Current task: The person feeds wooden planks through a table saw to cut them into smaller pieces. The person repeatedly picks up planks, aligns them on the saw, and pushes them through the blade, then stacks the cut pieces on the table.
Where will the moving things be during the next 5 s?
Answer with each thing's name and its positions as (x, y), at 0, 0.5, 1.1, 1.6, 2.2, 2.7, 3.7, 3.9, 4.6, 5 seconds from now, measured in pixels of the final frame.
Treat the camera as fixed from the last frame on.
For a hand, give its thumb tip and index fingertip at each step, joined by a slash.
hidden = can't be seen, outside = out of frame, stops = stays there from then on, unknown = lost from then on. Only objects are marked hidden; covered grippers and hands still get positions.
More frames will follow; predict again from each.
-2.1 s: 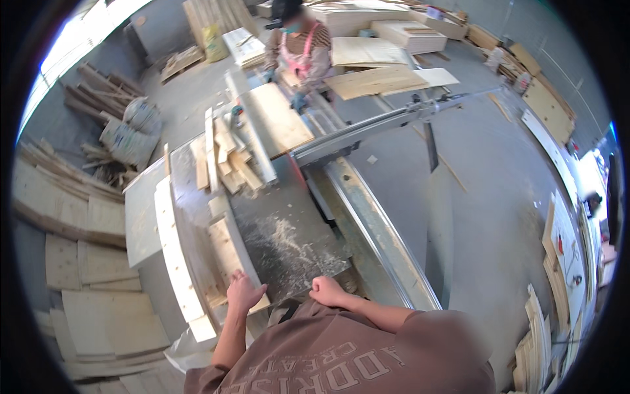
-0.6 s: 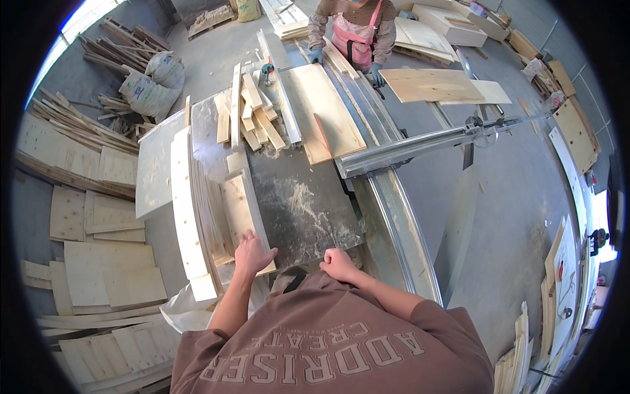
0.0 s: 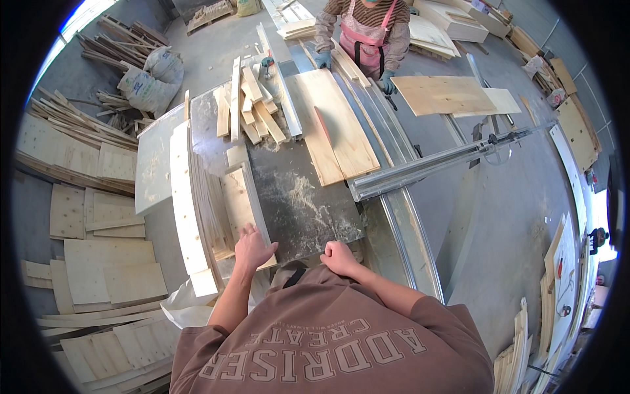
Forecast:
long pale wooden plank: (310, 130) (324, 131) (328, 146) (332, 149) (339, 175) (351, 184) (197, 206) (205, 207) (196, 208) (196, 208)
left hand: (274, 246)/(254, 232) (276, 240)/(255, 224) (313, 216)/(300, 204) (349, 211)/(337, 199) (348, 214)/(343, 212) (368, 223)/(367, 218) (188, 231)/(181, 226) (218, 237)/(191, 233) (263, 243)/(244, 232) (286, 252)/(271, 254)
right hand: (322, 256)/(330, 257) (331, 215)/(341, 202) (340, 210)/(358, 197) (350, 230)/(356, 208) (365, 251)/(370, 233) (372, 273)/(397, 243) (289, 282)/(294, 242) (305, 279)/(313, 247) (309, 275)/(316, 250) (315, 270)/(323, 246)

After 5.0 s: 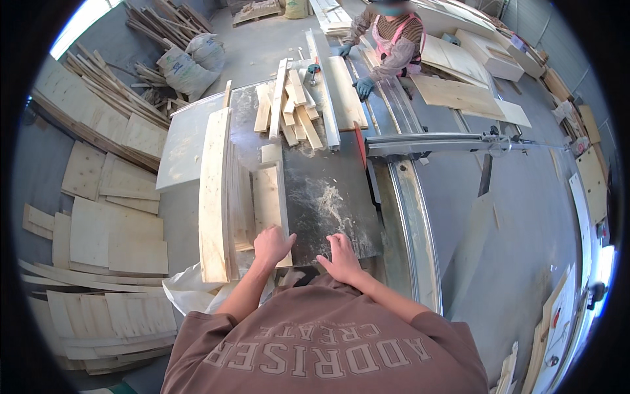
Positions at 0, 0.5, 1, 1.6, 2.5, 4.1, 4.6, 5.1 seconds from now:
long pale wooden plank: (343, 94) (343, 94) (343, 94) (343, 94) (348, 117) (360, 141) (264, 110) (216, 177)
left hand: (294, 238)/(279, 239) (294, 233)/(277, 234) (294, 226)/(277, 223) (294, 218)/(279, 214) (294, 207)/(279, 204) (298, 197)/(280, 192) (296, 155)/(248, 148) (231, 206)/(202, 187)
right hand: (319, 258)/(330, 237) (320, 253)/(330, 232) (321, 244)/(330, 223) (322, 233)/(329, 216) (332, 213)/(343, 201) (373, 237)/(398, 215) (281, 215)/(301, 179) (320, 256)/(329, 239)

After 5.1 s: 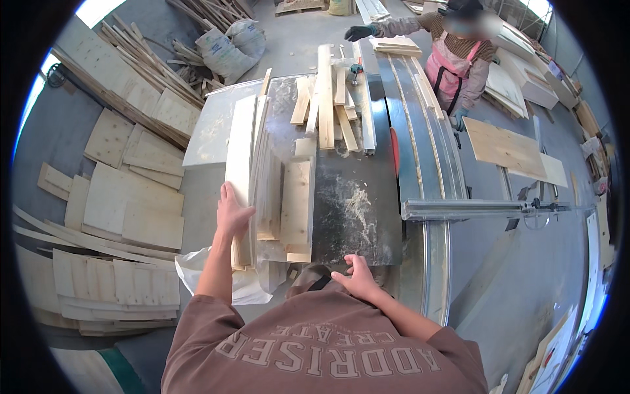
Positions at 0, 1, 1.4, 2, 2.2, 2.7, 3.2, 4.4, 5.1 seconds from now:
left hand: (253, 208)/(225, 182) (245, 227)/(227, 205) (309, 277)/(294, 249) stops
right hand: (332, 275)/(345, 257) (323, 293)/(334, 285) (326, 294)/(338, 290) (325, 294)/(337, 288) (325, 294)/(336, 288) (327, 293)/(338, 288) (326, 293)/(337, 288) (326, 294)/(336, 290) (328, 288)/(338, 284)

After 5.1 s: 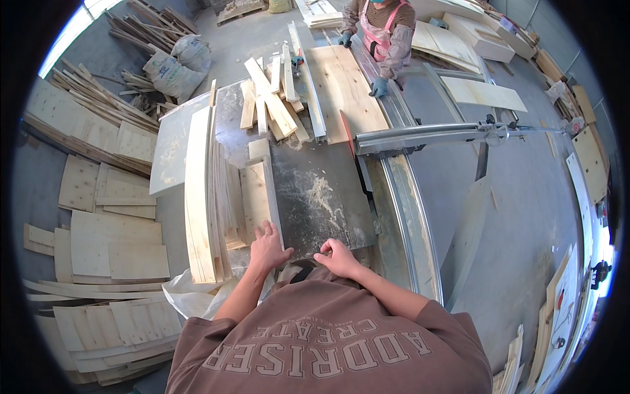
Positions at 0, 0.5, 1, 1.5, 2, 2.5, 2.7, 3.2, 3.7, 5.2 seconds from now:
long knotty wooden plank: (325, 95) (325, 95) (325, 95) (334, 96) (328, 89) (320, 108) (322, 126) (275, 115) (153, 148) (199, 209)
right hand: (314, 257)/(324, 252) (314, 249)/(323, 245) (331, 213)/(344, 204) (345, 195)/(366, 186) (361, 203)/(370, 184) (375, 222)/(382, 200) (375, 253)/(393, 218) (346, 260)/(364, 221) (214, 251)/(220, 217) (309, 260)/(308, 258)

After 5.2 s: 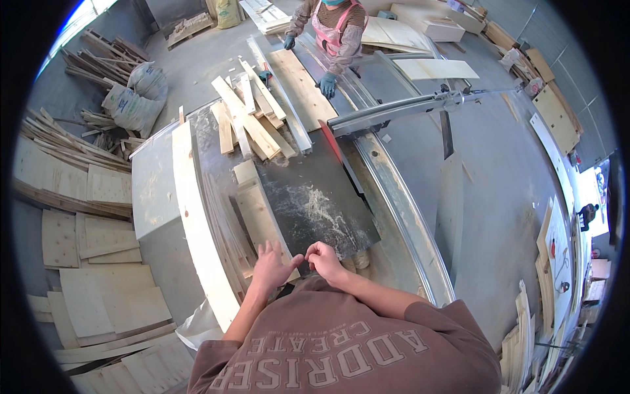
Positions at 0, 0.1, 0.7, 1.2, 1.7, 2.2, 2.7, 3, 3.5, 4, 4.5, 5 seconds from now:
long knotty wooden plank: (293, 92) (293, 92) (293, 92) (293, 92) (293, 92) (335, 200) (332, 208) (334, 211) (335, 222) (341, 256) (230, 213) (163, 223)
left hand: (299, 258)/(273, 241) (306, 264)/(279, 251) (303, 270)/(276, 252) (296, 274)/(273, 252) (293, 277)/(270, 253) (287, 278)/(267, 253) (285, 278)/(265, 253) (284, 276)/(264, 251) (281, 273)/(261, 251) (322, 270)/(306, 249) (290, 234)/(242, 208) (205, 261)/(165, 237)
right hand: (308, 256)/(306, 253) (309, 254)/(309, 252) (307, 250)/(308, 250) (304, 257)/(305, 257) (332, 246)/(340, 239) (344, 239)/(346, 223) (346, 246)/(350, 226) (348, 249)/(355, 234) (350, 266)/(358, 251) (367, 316)/(383, 292) (295, 297)/(320, 258) (242, 312)/(246, 270)

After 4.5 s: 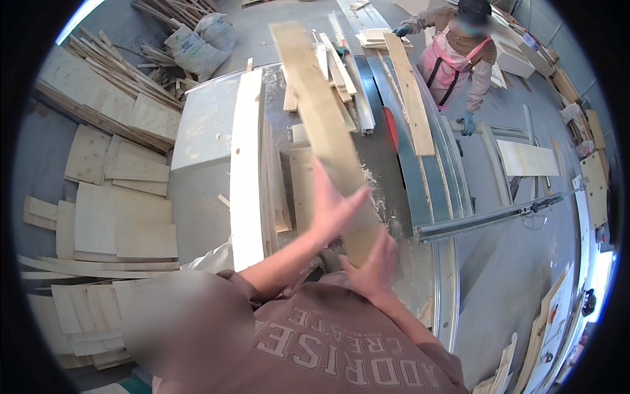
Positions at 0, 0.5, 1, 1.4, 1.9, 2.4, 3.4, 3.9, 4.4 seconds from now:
long knotty wooden plank: (328, 138) (235, 148) (234, 145) (229, 143) (226, 150) stops
long knotty wooden plank: (411, 94) (411, 94) (411, 94) (411, 94) (411, 94) (411, 94) (411, 94) (398, 131) (394, 133)
left hand: (366, 188)/(323, 150) (260, 200)/(224, 166) (255, 195)/(231, 164) (249, 193)/(224, 162) (257, 191)/(229, 161) (326, 237)/(309, 206) (328, 254)/(304, 227) (324, 258)/(303, 226) (325, 260)/(303, 229)
right hand: (344, 260)/(384, 225) (289, 257)/(307, 216) (307, 246)/(320, 226) (298, 244)/(311, 229) (304, 242)/(317, 229) (314, 244)/(325, 229) (364, 241)/(379, 234) (376, 209)/(397, 202) (382, 207)/(406, 200)

